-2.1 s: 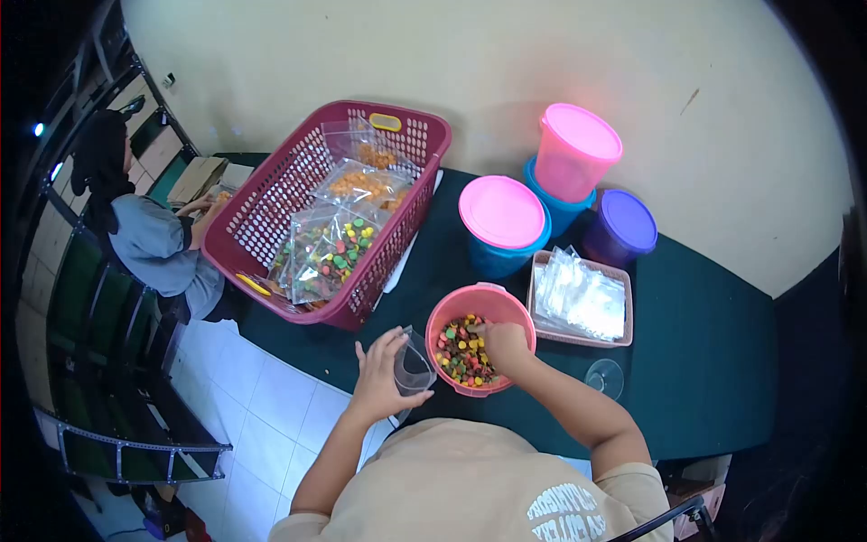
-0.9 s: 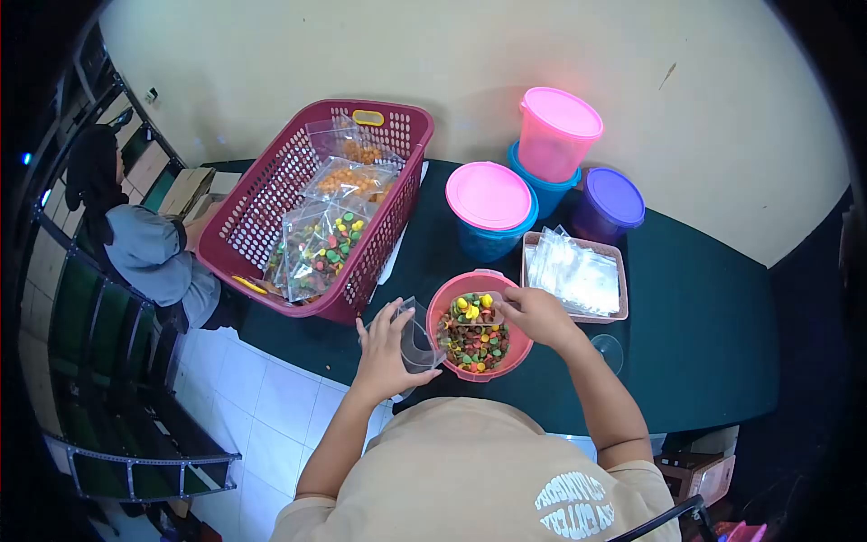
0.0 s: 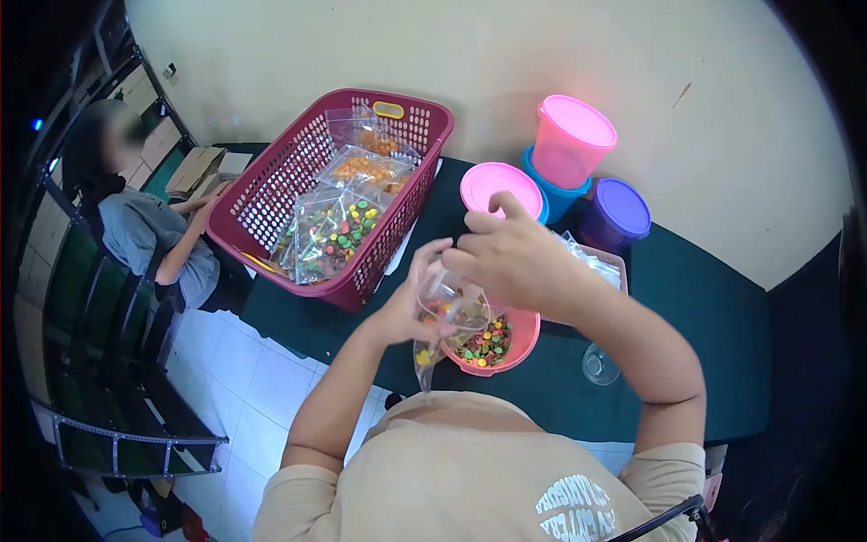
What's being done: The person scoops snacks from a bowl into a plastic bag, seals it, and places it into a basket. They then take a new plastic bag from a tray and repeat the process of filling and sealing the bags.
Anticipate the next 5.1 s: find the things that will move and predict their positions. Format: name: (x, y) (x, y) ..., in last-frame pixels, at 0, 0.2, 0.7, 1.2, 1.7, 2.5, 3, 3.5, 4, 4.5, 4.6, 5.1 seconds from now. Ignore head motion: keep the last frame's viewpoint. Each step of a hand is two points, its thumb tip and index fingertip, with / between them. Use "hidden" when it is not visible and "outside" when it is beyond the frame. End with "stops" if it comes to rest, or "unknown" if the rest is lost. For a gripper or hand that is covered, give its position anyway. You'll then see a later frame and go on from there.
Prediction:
translucent plastic scoop: (454, 289) (441, 267) (442, 241) (501, 196) (485, 264) (473, 309) (497, 303) (473, 319) (486, 276) (478, 333) (474, 323) (493, 308)
clear zip bag with colorful snacks: (444, 322) (426, 312) (431, 316) (385, 315) (414, 329) (415, 326) (417, 328) (438, 330) (415, 318) (414, 328) (414, 328) (410, 337)
left hand: (456, 335)/(446, 241) (399, 281)/(465, 215) (396, 233)/(480, 217) (375, 293)/(377, 234) (426, 351)/(408, 294) (428, 354)/(411, 295) (437, 358)/(426, 295) (459, 361)/(452, 293) (434, 341)/(411, 278) (428, 351)/(410, 291) (429, 351)/(410, 292) (425, 352)/(402, 294)
right hand: (473, 279)/(469, 268) (479, 247)/(471, 232) (476, 213)/(483, 184) (553, 178)/(551, 173) (501, 316)/(501, 305) (499, 308)/(505, 301) (536, 302)/(542, 298) (512, 305)/(515, 294) (517, 277)/(512, 266) (492, 328)/(485, 321) (490, 324)/(487, 316) (514, 307)/(517, 301)

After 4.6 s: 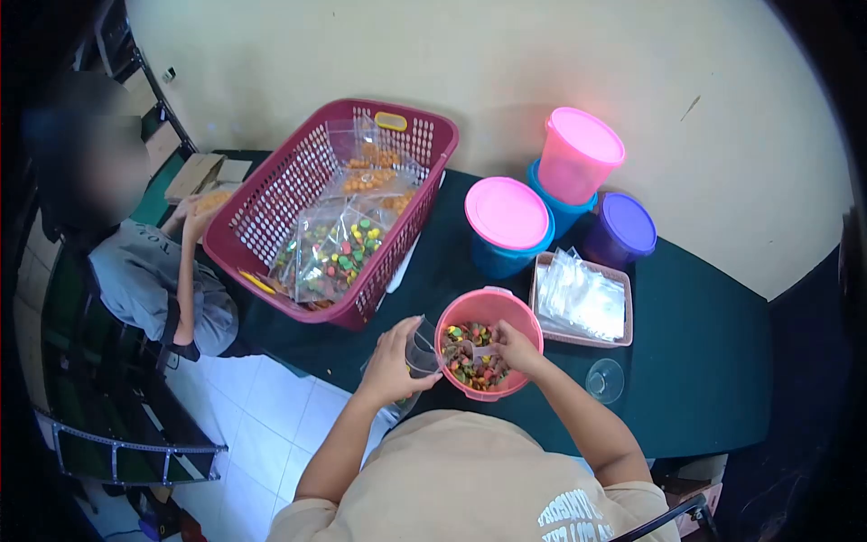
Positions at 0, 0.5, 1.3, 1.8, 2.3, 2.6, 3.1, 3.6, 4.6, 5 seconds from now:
translucent plastic scoop: (480, 350) (499, 336) (519, 340) (658, 292) (610, 388) (612, 383) (620, 389) stops
clear zip bag with colorful snacks: (419, 355) (415, 364) (464, 353) (430, 338) (445, 341) (407, 337) (408, 351) (396, 337) (500, 314) (510, 323)
round pink lid: (507, 213) (507, 213) (507, 213) (507, 213) (507, 213) (507, 213) (507, 214) (494, 319) (501, 340) (501, 340)
left hand: (433, 378)/(415, 319) (430, 379)/(407, 320) (475, 380)/(456, 315) (408, 331)/(366, 261) (390, 322)/(394, 240) (336, 406)/(292, 277) (375, 353)/(334, 284) (356, 329)/(325, 274) (458, 281)/(492, 243) (495, 351)/(493, 323)
right hand: (495, 347)/(492, 339) (519, 331)/(523, 325) (527, 328)/(531, 313) (671, 323)/(672, 312) (623, 397)/(625, 394) (619, 384)/(624, 379) (516, 256)/(516, 246) (513, 373)/(506, 364) (510, 359)/(513, 325) (531, 353)/(534, 332)

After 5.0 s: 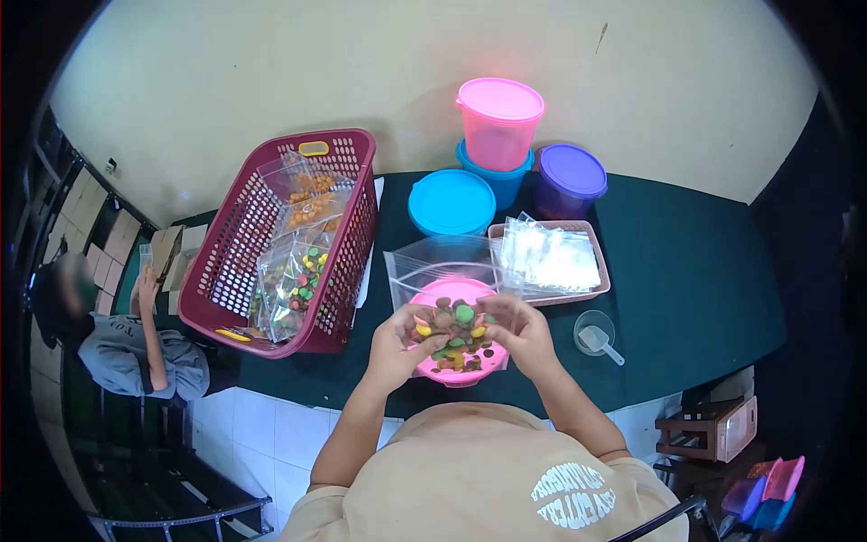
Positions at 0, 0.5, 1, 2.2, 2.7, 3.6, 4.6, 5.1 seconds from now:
clear zip bag with colorful snacks: (450, 309) (465, 339) (464, 352) (472, 359) (472, 368) (474, 351) (516, 320) (474, 344)
left hand: (443, 340)/(435, 313) (426, 338)/(428, 325) (423, 350)/(426, 336) (461, 362)/(455, 355) (471, 364)/(466, 359) (455, 355)/(446, 354) (432, 343)/(414, 326) (451, 362)/(459, 340)
right hand: (478, 332)/(477, 310) (502, 329)/(501, 306) (506, 341)/(499, 318) (490, 364)/(489, 347) (481, 365)/(480, 353) (497, 339)/(496, 333) (551, 314)/(545, 311) (467, 353)/(481, 335)

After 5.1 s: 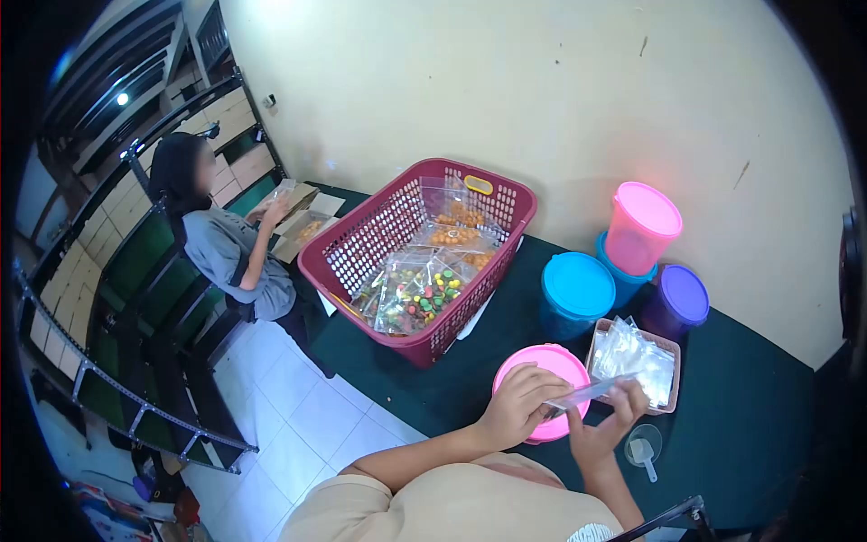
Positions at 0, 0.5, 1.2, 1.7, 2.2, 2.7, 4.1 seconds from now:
clear zip bag with colorful snacks: (576, 398) (558, 411) (542, 412) (541, 403) (632, 359) (475, 284) (399, 254)
left hand: (551, 406)/(567, 390) (540, 410)/(546, 402) (517, 402)/(523, 396) (516, 374)/(525, 374) (471, 341)/(476, 325) (406, 300)/(430, 298) (365, 258)/(358, 238)
right hand: (565, 404)/(586, 392) (559, 413)/(562, 406) (581, 412)/(585, 410) (565, 427)/(587, 395) (622, 388)/(617, 383) (478, 328)/(483, 311) (405, 277)/(430, 268)

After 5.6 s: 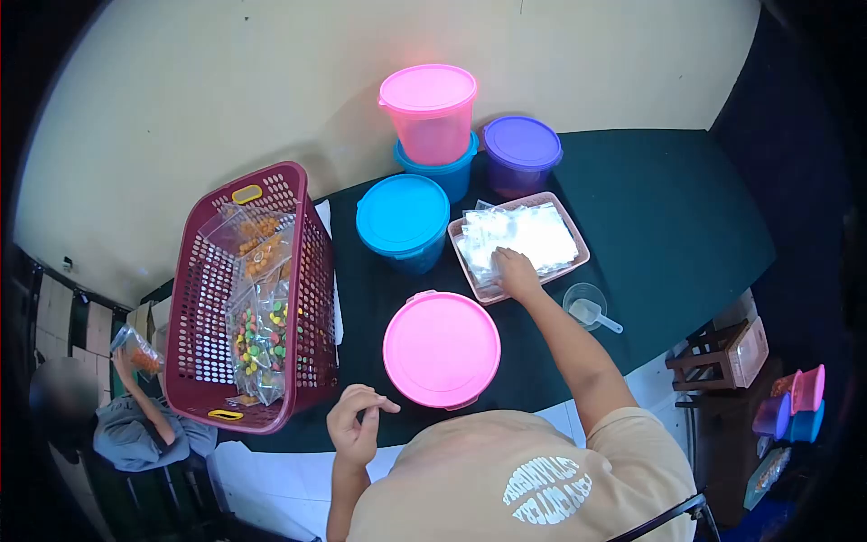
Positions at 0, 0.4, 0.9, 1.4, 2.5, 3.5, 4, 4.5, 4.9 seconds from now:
empty clear zip bag: hidden (501, 241) (486, 262) (447, 309) (457, 304) (387, 384) (377, 381) (378, 381) (374, 387)
left hand: (370, 406)/(379, 401) (388, 396)/(395, 389) (405, 383)/(398, 360) (402, 384)/(419, 383) (379, 407)/(385, 411) (445, 393)/(437, 383) (444, 394)/(432, 390) (443, 405)/(435, 402) (432, 414)/(429, 410)
right hand: (498, 283)/(496, 254) (512, 260)/(509, 250) (564, 250)/(533, 244) (540, 291)/(512, 278) (566, 306)/(540, 284) (452, 397)/(440, 374) (462, 406)/(435, 382) (459, 418)/(433, 392) (452, 426)/(425, 402)

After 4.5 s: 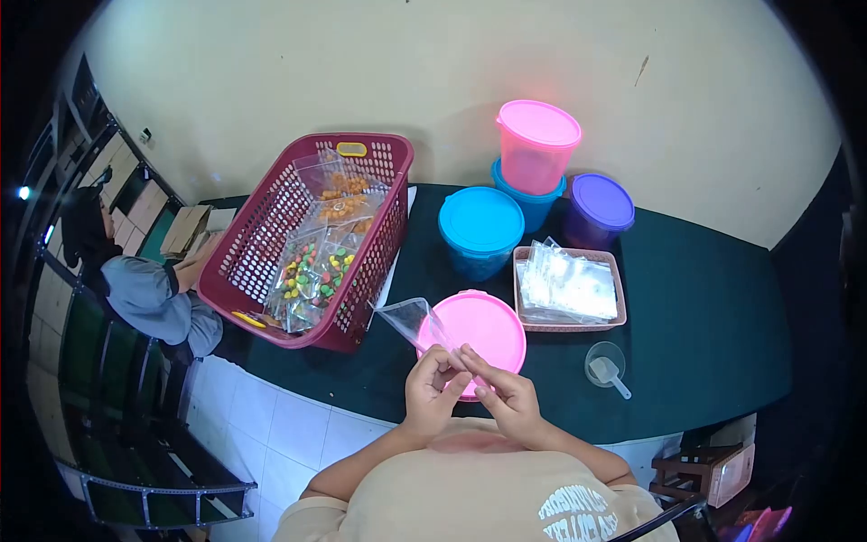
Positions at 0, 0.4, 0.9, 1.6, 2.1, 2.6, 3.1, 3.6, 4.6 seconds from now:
round pink lid: (471, 341) (471, 341) (471, 341) (471, 341) (471, 341) (471, 341) (471, 341) (471, 343) (476, 221)
empty clear zip bag: (423, 329) (417, 333) (423, 347) (438, 355) (449, 306) (439, 332) (472, 345) (396, 360) (349, 361)
left hand: (468, 372)/(461, 368) (456, 375)/(454, 373) (471, 391)/(466, 388) (463, 377)/(455, 381) (431, 357)/(421, 347) (475, 413)/(514, 343) (477, 396)/(495, 328) (421, 409)/(356, 331) (377, 399)/(332, 334)
right hand: (476, 390)/(464, 358) (467, 394)/(454, 363) (475, 386)/(474, 376) (478, 370)/(487, 373) (505, 339)/(509, 334) (503, 346)/(490, 334) (516, 352)/(503, 338) (484, 404)/(482, 391) (493, 266)/(502, 249)

